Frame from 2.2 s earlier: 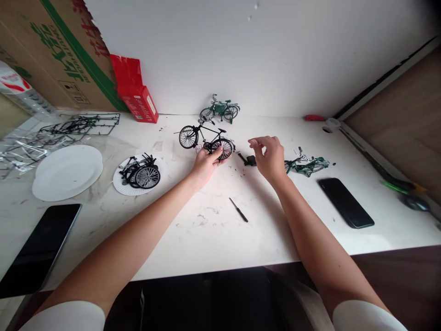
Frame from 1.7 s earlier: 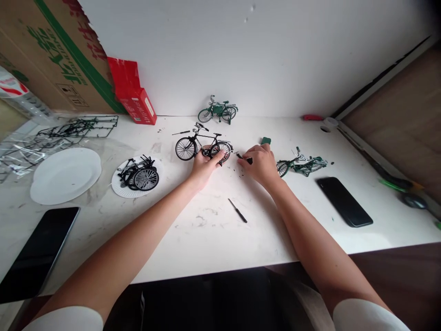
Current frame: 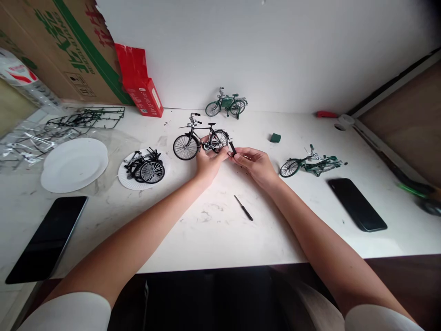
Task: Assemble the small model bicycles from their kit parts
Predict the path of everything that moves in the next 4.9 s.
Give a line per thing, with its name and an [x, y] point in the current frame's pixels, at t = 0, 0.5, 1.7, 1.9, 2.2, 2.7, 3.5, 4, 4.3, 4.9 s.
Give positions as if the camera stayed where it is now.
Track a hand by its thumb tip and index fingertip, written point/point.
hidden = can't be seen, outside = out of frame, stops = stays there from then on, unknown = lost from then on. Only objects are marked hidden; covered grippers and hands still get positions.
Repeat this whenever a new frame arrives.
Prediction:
black model bicycle: [201, 139] [201, 140] [202, 139] [201, 139] [202, 139] [204, 137] [210, 140] [208, 141] [211, 142] [203, 160]
left hand: [230, 147]/[213, 137] [230, 146]/[213, 135] [231, 147]/[214, 136] [230, 147]/[214, 137] [230, 147]/[215, 136] [235, 150]/[217, 135] [239, 149]/[225, 138] [237, 148]/[222, 139] [237, 148]/[227, 143] [229, 169]/[223, 170]

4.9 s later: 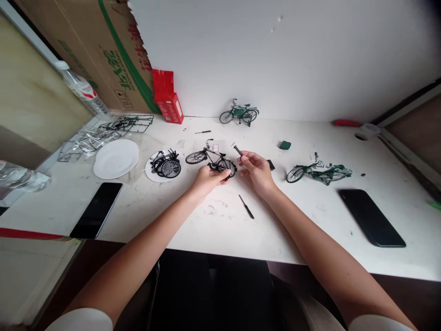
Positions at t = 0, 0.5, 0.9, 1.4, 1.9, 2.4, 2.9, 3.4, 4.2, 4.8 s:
thin black miniature bicycle pump: [238, 151] [235, 151] [238, 152] [241, 162] [227, 167] [227, 170] stops
left hand: [234, 170]/[229, 171] [223, 181]/[213, 183] [229, 180]/[225, 178] [229, 178]/[231, 177] [225, 174]/[226, 173] stops
right hand: [239, 157]/[240, 154] [240, 156]/[240, 153] [241, 154]/[243, 152] [242, 155]/[243, 145] [228, 169]/[229, 164] [226, 172]/[227, 168] [226, 171]/[227, 169] [227, 173]/[228, 170] [226, 175]/[226, 173] [227, 176]/[224, 174]

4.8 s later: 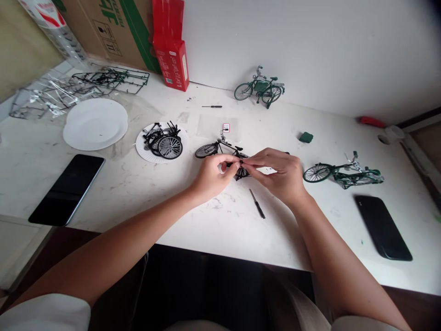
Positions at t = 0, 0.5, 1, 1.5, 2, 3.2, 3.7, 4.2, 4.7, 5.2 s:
black model bicycle: [224, 151] [224, 149] [223, 149] [223, 149] [224, 149] [234, 157] [242, 163] [250, 152] [251, 152] [246, 143]
small black miniature bag: hidden hidden hidden hidden hidden [282, 152] [268, 145] [256, 150] [254, 152] [249, 143]
left hand: [238, 163]/[241, 163] [237, 163]/[240, 163] [236, 162]/[240, 162] [236, 163]/[238, 164] [236, 163]/[237, 165] [225, 146]/[221, 140] [239, 154]/[232, 153] [246, 147]/[242, 143] [250, 151]/[245, 144] [243, 139]/[235, 133]
right hand: [245, 166]/[241, 163] [243, 166]/[240, 166] [242, 167]/[243, 161] [242, 166]/[243, 162] [242, 167]/[243, 165] [280, 153]/[274, 149] [266, 147]/[269, 139] [262, 153]/[262, 144] [258, 155]/[259, 144] [285, 132]/[281, 140]

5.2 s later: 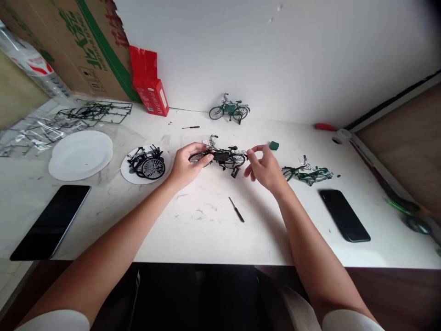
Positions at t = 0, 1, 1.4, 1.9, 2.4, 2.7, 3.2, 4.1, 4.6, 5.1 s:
black model bicycle: [219, 158] [243, 138] [247, 131] [250, 126] stops
small black miniature bag: [221, 157] [236, 139] [241, 132] [244, 127] stops
left hand: [214, 156]/[209, 150] [231, 138]/[223, 134] [236, 132]/[229, 128] [239, 125]/[234, 120] [238, 124]/[235, 118] [238, 127]/[235, 120] [238, 130]/[235, 120] [237, 130]/[235, 121] [237, 130]/[237, 124] [238, 128]/[237, 124]
right hand: [247, 146]/[249, 152] [254, 144]/[255, 146] [262, 144]/[266, 137] [263, 136]/[263, 135] [263, 135]/[262, 134] [263, 135]/[263, 135] [259, 136]/[272, 132] [267, 146]/[275, 132] [269, 145]/[275, 133] [263, 140]/[261, 138]

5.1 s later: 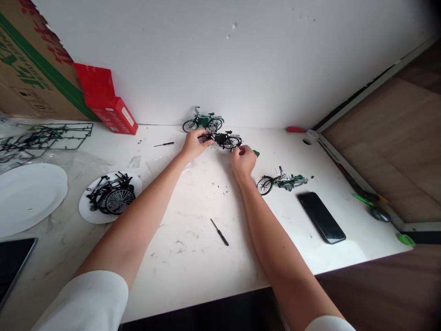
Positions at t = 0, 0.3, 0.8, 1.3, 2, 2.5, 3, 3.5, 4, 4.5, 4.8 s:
small green miniature bag: [256, 153] [256, 153] [256, 153] [256, 153] hidden hidden [308, 217] [305, 193] [299, 187] [290, 184] [291, 182]
left hand: [213, 141]/[211, 137] [213, 141]/[212, 137] [213, 141]/[211, 136] [212, 141]/[210, 134] [189, 112]/[182, 100] [251, 139]/[251, 131] [253, 180]/[259, 169] [267, 188]/[267, 183] [262, 184]/[265, 184] [261, 184]/[265, 184] [260, 180]/[263, 181]
right hand: [239, 151]/[237, 148] [233, 153]/[230, 155] [232, 154]/[228, 153] [241, 150]/[239, 147] [238, 164]/[251, 152] [241, 199]/[228, 186] [299, 221]/[290, 199] [303, 196]/[300, 190] [292, 183]/[288, 178] [294, 187]/[298, 171] [302, 191]/[313, 171]

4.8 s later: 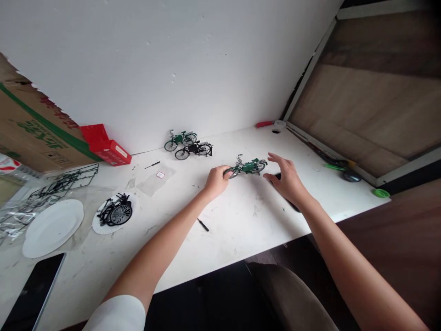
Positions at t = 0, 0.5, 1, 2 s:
green model bicycle: [245, 167] [244, 156] [241, 142] [239, 142]
small green miniature bag: [248, 167] [246, 156] [242, 142] [240, 141]
left hand: [230, 173]/[234, 173] [228, 160]/[233, 161] [227, 145]/[231, 144] [234, 177]/[236, 170]
right hand: [264, 173]/[266, 154] [260, 155]/[256, 153] [253, 140]/[253, 139] [276, 180]/[291, 179]

